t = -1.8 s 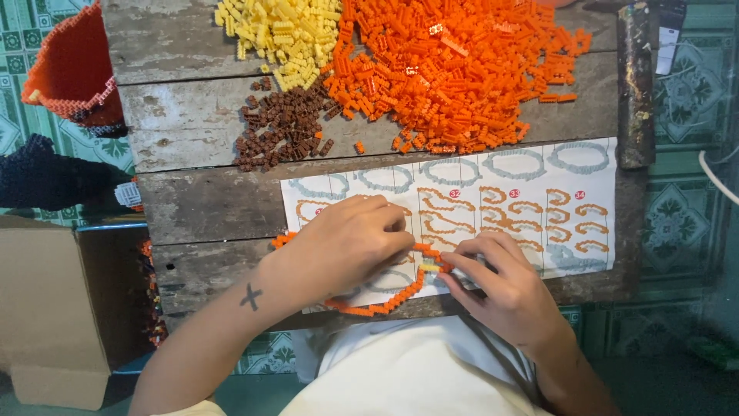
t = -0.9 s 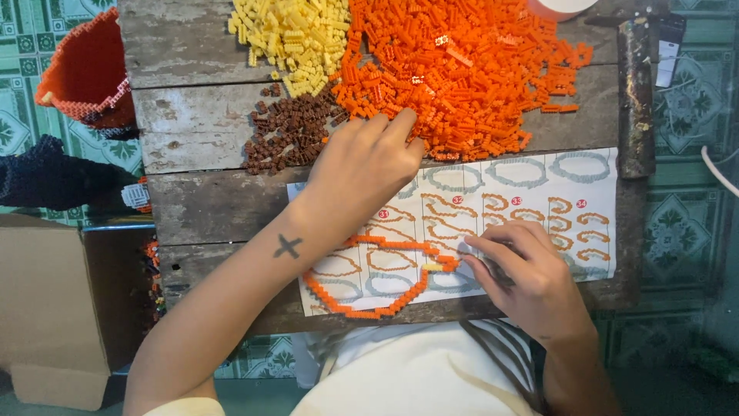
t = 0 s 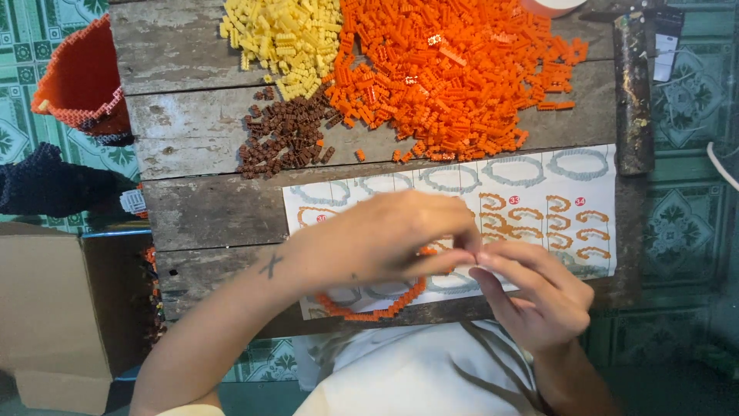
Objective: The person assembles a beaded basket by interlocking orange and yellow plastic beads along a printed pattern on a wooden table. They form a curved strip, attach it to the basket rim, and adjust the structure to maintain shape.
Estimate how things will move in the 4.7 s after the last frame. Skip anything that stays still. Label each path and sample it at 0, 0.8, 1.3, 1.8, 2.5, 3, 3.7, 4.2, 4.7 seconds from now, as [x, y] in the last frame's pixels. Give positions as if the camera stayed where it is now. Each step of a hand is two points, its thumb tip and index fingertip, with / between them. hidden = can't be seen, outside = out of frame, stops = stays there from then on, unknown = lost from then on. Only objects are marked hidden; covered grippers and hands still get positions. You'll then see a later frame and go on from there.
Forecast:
left hand: [459, 260]/[459, 251] [421, 244]/[408, 243] [422, 244]/[416, 238] [422, 245]/[410, 241] [421, 245]/[409, 240] [403, 255]/[415, 250] [403, 252]/[414, 250] stops
right hand: [470, 271]/[483, 256] [451, 290]/[439, 273] [445, 259]/[441, 254] [449, 268]/[444, 253] [441, 273]/[443, 254] [444, 283]/[438, 266] [445, 280]/[438, 260] [448, 286]/[435, 258] [445, 283]/[436, 266]

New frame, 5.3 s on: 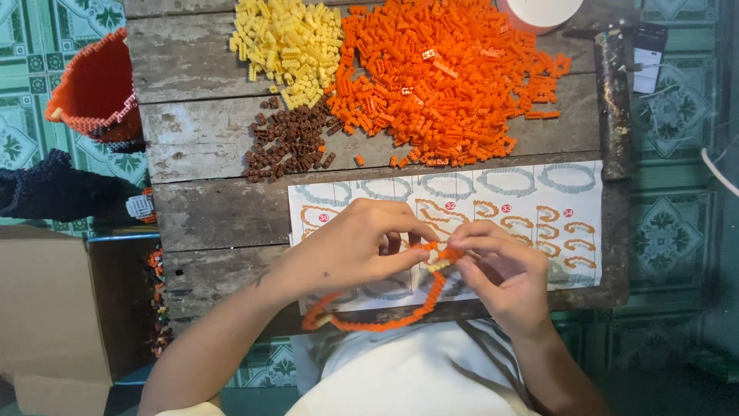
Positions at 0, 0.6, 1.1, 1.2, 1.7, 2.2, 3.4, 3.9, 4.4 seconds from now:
orange and yellow brick ring: [381, 291] [384, 292] [384, 291] [384, 291] [406, 291] [482, 243] [489, 238] [483, 234] [498, 234]
large hollow orange brick basket (animal head): [98, 90] [98, 90] [98, 90] [98, 90] [98, 90] [96, 81] [26, 76] [68, 140] [137, 244]
left hand: [423, 252]/[431, 243] [426, 263]/[435, 248] [426, 259]/[438, 247] [427, 257]/[435, 246] [280, 161]/[279, 118] [143, 118]/[133, 83] outside/[3, 105] unknown
right hand: [456, 262]/[452, 245] [446, 255]/[452, 240] [445, 254]/[451, 240] [444, 252]/[451, 240] [473, 255]/[471, 231] [590, 243]/[585, 220] [580, 243]/[583, 218] [537, 239]/[538, 216] [430, 246]/[409, 212]

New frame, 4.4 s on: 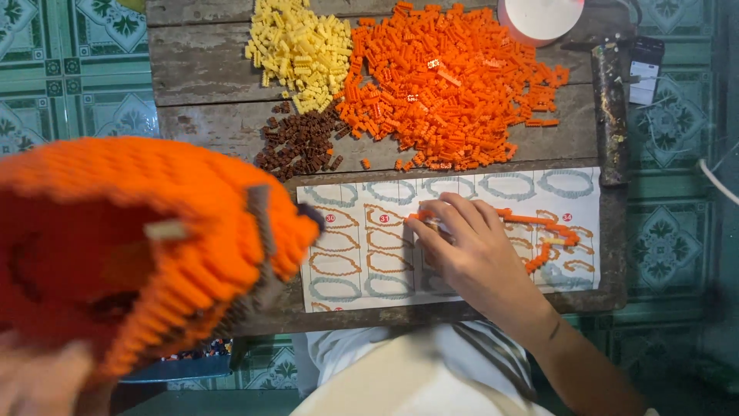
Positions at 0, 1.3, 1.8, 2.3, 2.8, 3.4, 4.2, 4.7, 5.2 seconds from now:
orange and yellow brick ring: [497, 240] [499, 246] [545, 273] [563, 288] [573, 296] [575, 294] [540, 264] [517, 250] [516, 250]
large hollow orange brick basket (animal head): [144, 248] [207, 248] [210, 255] [209, 260] [205, 263] [208, 262] [214, 269] [215, 268] [213, 261]
left hand: [129, 337]/[127, 321] [186, 340]/[208, 313] [214, 370]/[205, 337] [121, 314]/[84, 232] [71, 280]/[97, 214] [54, 259]/[100, 219] [53, 286]/[66, 251] [240, 392]/[202, 332] [200, 359]/[224, 324]
right hand: [430, 251]/[410, 218] [432, 245]/[428, 235] [523, 277]/[541, 275] [558, 295]/[575, 299] [591, 323]/[589, 311] [578, 299]/[596, 299] [488, 270]/[489, 264] [450, 253]/[454, 239] [447, 256]/[438, 239]

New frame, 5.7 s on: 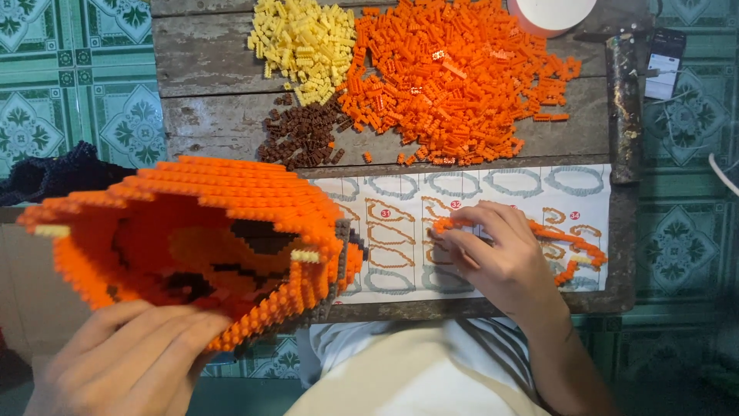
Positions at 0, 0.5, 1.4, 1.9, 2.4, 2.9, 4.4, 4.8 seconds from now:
orange and yellow brick ring: [522, 250] [517, 250] [500, 251] [500, 252] [495, 255] [512, 252] [510, 380] [479, 327]
large hollow orange brick basket (animal head): [194, 252] [189, 269] [193, 275] [193, 275] [193, 261] [169, 267] [460, 298] [460, 298]
left hand: [190, 352]/[213, 333] [167, 374]/[199, 340] [213, 386]/[215, 346] [208, 384]/[218, 339] [191, 357]/[209, 327] [173, 386]/[187, 343] [299, 345]/[247, 302] [309, 312]/[296, 279]
right hand: [444, 248]/[445, 235] [443, 250]/[442, 241] [434, 259]/[424, 239] [428, 276]/[423, 238] [443, 286]/[416, 239] [447, 273]/[418, 234] [407, 413]/[325, 367] [377, 366]/[322, 309]

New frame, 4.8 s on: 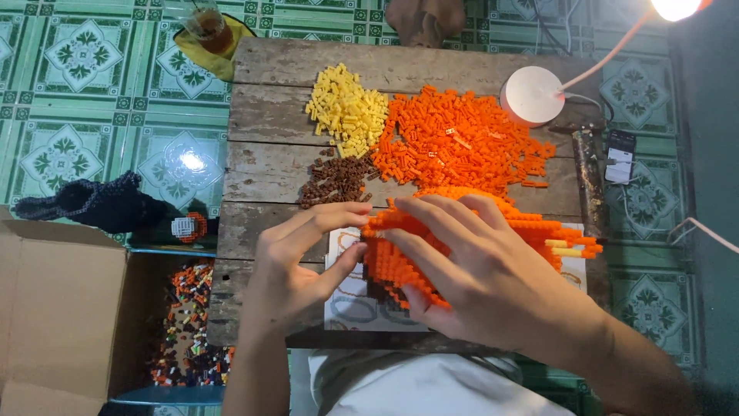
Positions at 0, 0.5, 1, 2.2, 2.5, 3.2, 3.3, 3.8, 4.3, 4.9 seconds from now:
orange and yellow brick ring: [479, 248] [477, 248] [470, 250] [471, 253] [471, 252] [461, 251] [461, 252] [469, 255] stops
left hand: [363, 256]/[362, 223] [368, 249]/[366, 223] [368, 248]/[370, 225] [365, 249]/[362, 228] [363, 245]/[359, 227] [360, 243]/[349, 221] [361, 243]/[351, 222] [376, 229]/[370, 216] [391, 223]/[422, 192] [387, 236]/[423, 205]
right hand: [412, 285]/[386, 228] [415, 292]/[391, 227] [557, 276]/[548, 232] [570, 252]/[579, 236] [568, 251]/[580, 234] [563, 254]/[569, 240] [560, 250]/[568, 239] [558, 253]/[569, 234] [560, 254]/[572, 236] [563, 255]/[580, 243]

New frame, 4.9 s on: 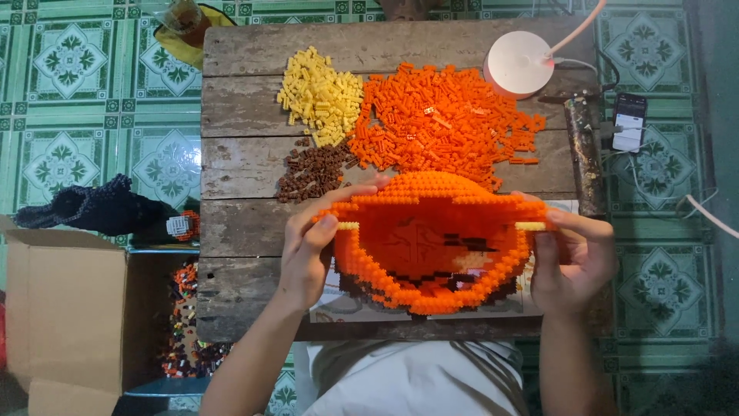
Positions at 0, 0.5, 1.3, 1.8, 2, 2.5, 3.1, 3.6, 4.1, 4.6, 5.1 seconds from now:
left hand: [337, 225]/[379, 191] [336, 219]/[377, 191] [329, 210]/[372, 187] [359, 201]/[365, 207] [361, 201]/[362, 209] [375, 200]/[357, 206] [390, 203]/[377, 201] [389, 197]/[381, 201] [383, 224]/[385, 192] [402, 228]/[422, 198] [403, 222]/[420, 194]
right hand: [540, 234]/[559, 221] [540, 233]/[559, 220] [540, 232]/[557, 218] [537, 232]/[554, 219] [538, 232]/[555, 220] [534, 231]/[552, 218] [533, 236]/[550, 221] [531, 235]/[550, 221] [557, 245]/[557, 226] [457, 209]/[445, 192] [452, 206]/[429, 191]

